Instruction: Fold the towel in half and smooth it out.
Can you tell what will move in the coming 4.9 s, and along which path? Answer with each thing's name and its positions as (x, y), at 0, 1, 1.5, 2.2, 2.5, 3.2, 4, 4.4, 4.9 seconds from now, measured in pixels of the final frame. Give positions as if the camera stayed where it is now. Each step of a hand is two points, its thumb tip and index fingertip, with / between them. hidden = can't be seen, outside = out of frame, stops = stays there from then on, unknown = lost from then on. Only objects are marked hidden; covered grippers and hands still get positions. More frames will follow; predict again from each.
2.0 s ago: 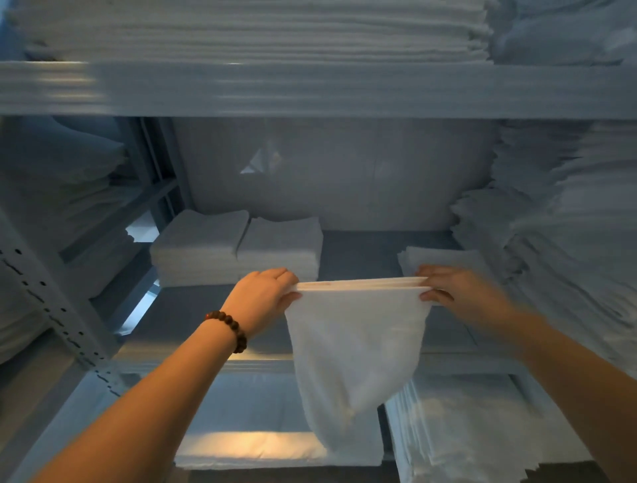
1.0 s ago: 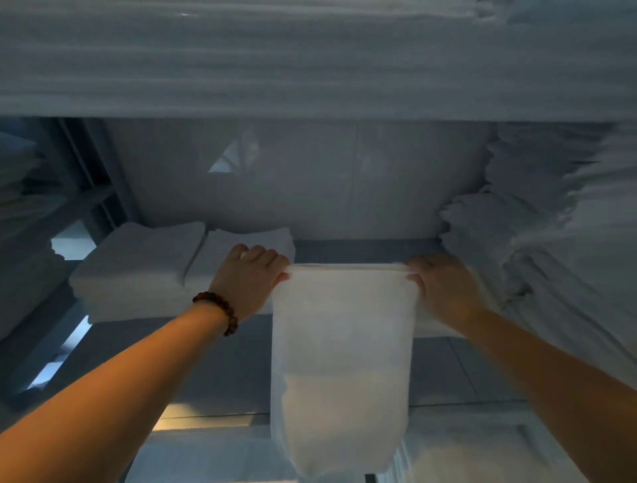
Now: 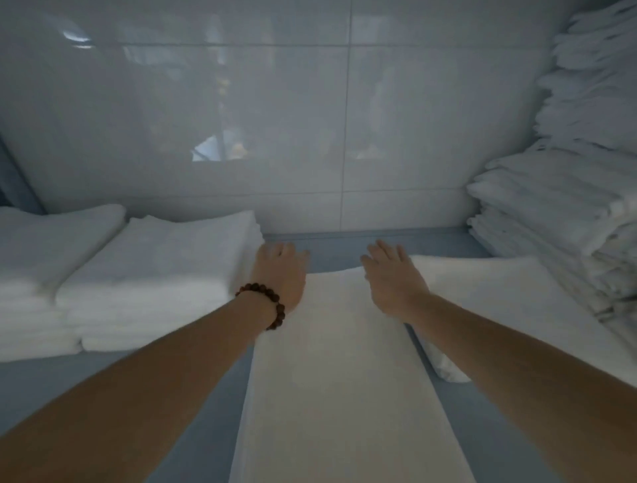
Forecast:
white towel: (346, 378) (333, 379) (335, 387) (332, 386) (335, 388) (334, 392) (340, 400) (345, 404) (343, 407)
left hand: (298, 268)/(303, 245) (314, 417)/(323, 374) outside outside/(261, 471) outside outside outside/(297, 478) outside outside
right hand: (372, 269)/(364, 248) (348, 402)/(346, 361) outside outside outside outside outside outside outside

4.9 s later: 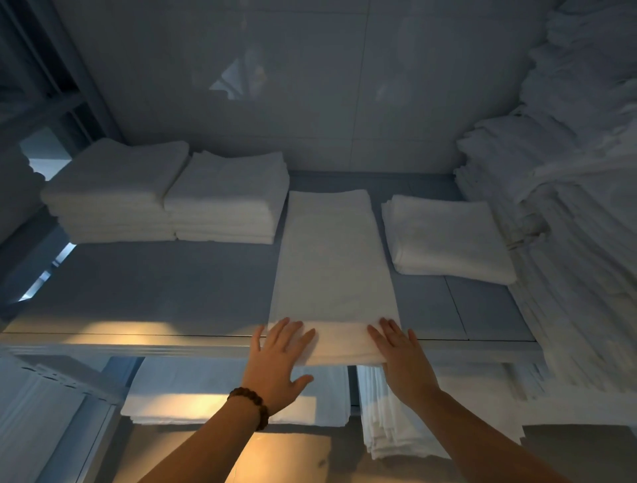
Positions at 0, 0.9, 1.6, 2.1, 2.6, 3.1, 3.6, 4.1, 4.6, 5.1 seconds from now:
white towel: (332, 272) (331, 274) (324, 282) (325, 289) (331, 284) (338, 268) (325, 282) (328, 270) (330, 258) (330, 267)
left hand: (316, 370)/(313, 327) (280, 351)/(299, 317) (317, 329)/(318, 303) (323, 332)/(320, 307) (335, 260)/(332, 239) (335, 223)/(327, 205) (336, 247)/(337, 229) (330, 302)/(330, 276) (330, 285)/(331, 263) (318, 354)/(322, 303)
right hand: (388, 351)/(372, 318) (381, 356)/(375, 319) (352, 326)/(353, 303) (337, 333)/(342, 310) (340, 257)/(344, 238) (341, 218)/(347, 205) (335, 261)/(343, 242) (336, 303)/(346, 276) (339, 285)/(344, 263) (341, 357)/(344, 303)

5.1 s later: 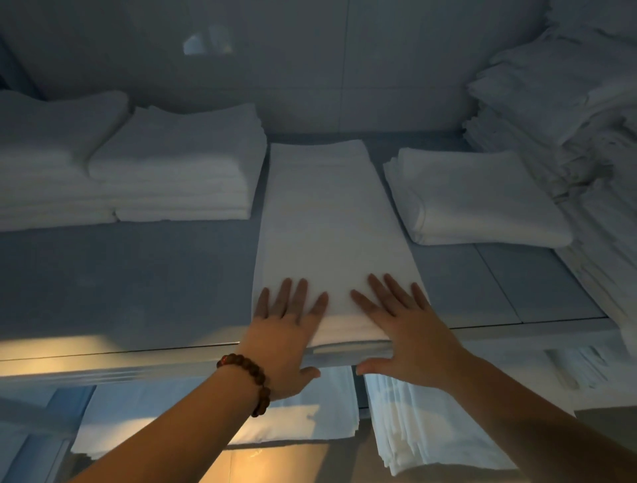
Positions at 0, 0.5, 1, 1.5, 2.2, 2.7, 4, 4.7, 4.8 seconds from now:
white towel: (330, 239) (337, 248) (340, 275) (399, 368) (415, 392) (426, 391) (348, 291) (338, 280) (337, 271)
left hand: (323, 360)/(323, 289) (289, 357)/(320, 312) (274, 384)/(302, 362) (271, 429)/(268, 420) (297, 469)/(293, 452) (295, 471)/(284, 449) (260, 221)/(264, 221) (332, 242)/(323, 217) (330, 234)/(321, 210)
right hand: (356, 363)/(354, 286) (415, 352)/(365, 311) (476, 394)/(456, 367) (592, 407)/(613, 411) (622, 403)/(606, 413) outside (405, 207)/(396, 201) (338, 243)/(332, 218) (336, 234)/(331, 211)

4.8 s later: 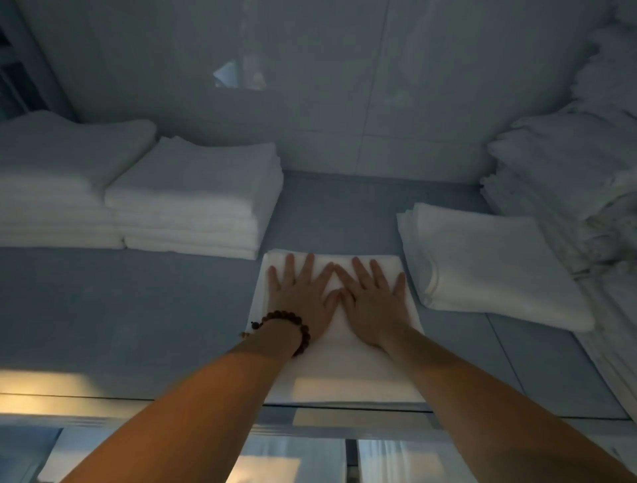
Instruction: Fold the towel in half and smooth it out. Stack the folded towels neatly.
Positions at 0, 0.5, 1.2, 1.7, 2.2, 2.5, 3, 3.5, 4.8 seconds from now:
white towel: (339, 327) (337, 323) (338, 337) (329, 344) (411, 234) (505, 203) (499, 254) (489, 259) (300, 324)
left hand: (336, 288)/(329, 260) (329, 324)/(327, 290) (293, 342)/(295, 312) (273, 345)/(287, 310) (360, 222)/(373, 178) (456, 183)/(468, 160) (455, 233)/(454, 212) (469, 259)/(441, 228) (253, 335)/(250, 284)
right hand: (342, 288)/(339, 262) (337, 327)/(340, 292) (383, 337)/(387, 312) (383, 344)/(371, 315) (465, 244)/(456, 203) (579, 209)/(558, 178) (546, 246)/(545, 216) (529, 252)/(546, 233) (346, 331)/(385, 298)

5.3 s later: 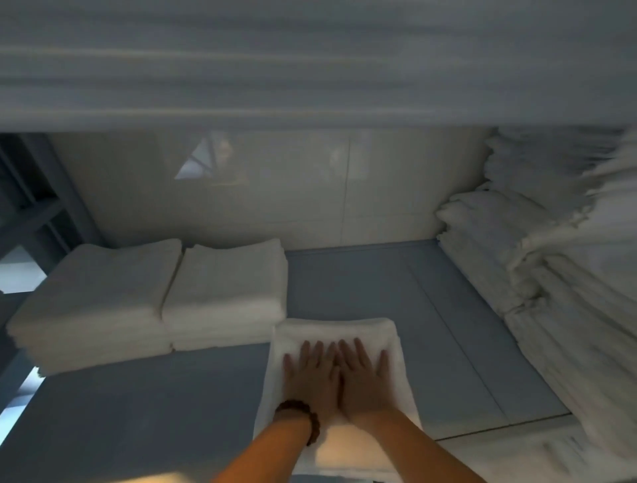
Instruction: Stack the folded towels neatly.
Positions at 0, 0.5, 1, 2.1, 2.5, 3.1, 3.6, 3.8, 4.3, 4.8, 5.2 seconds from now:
white towel: (336, 388) (339, 387) (338, 386) (346, 351) (314, 306) (176, 308) (70, 242) (90, 246) (114, 263) (117, 264) (100, 265)
folded white towel: hidden (346, 469) (345, 462) (362, 436) (340, 382) (167, 390) outside (43, 307) (81, 308) stops
left hand: (331, 365)/(330, 338) (293, 386)/(272, 362) (294, 396)/(284, 417) (315, 353)/(290, 301) (278, 303)/(250, 246) (124, 308)/(84, 247) (0, 241)/outside (30, 239)/(3, 195) (51, 257)/(31, 227) (104, 268)/(106, 251) (62, 283)/(62, 274)
right hand: (329, 374)/(330, 341) (392, 387)/(408, 357) (390, 385)/(400, 401) (387, 335)/(399, 325) (353, 279)/(362, 272) (206, 280)/(224, 265) (90, 217)/(113, 205) (106, 222)/(127, 210) (139, 247)/(163, 250) (110, 266)/(123, 250) (124, 273)/(138, 259)

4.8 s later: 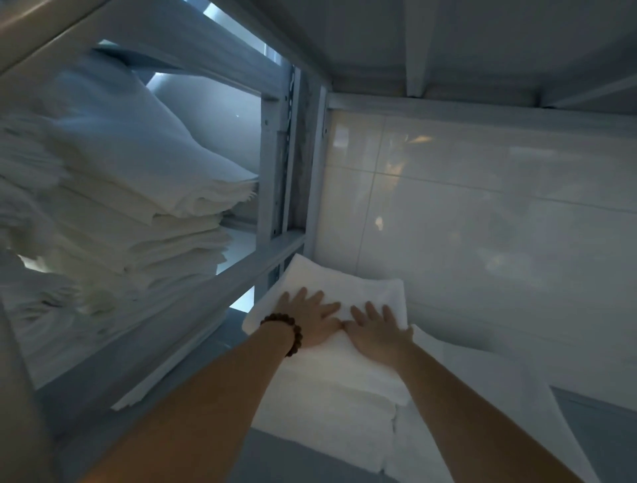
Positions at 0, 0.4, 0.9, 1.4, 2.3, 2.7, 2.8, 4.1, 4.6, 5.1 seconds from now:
folded white towel: outside outside outside outside outside outside outside (528, 408) (486, 383) (488, 387)
left hand: (340, 320)/(336, 299) (310, 325)/(303, 311) (375, 441)/(359, 386) outside outside outside outside (489, 369)/(491, 336) (435, 355)/(433, 355) (503, 437)/(483, 387)
right hand: (344, 320)/(352, 304) (373, 338)/(378, 323) (441, 455)/(451, 404) outside outside outside outside outside/(604, 370) (559, 406)/(545, 377) (594, 399)/(544, 390)

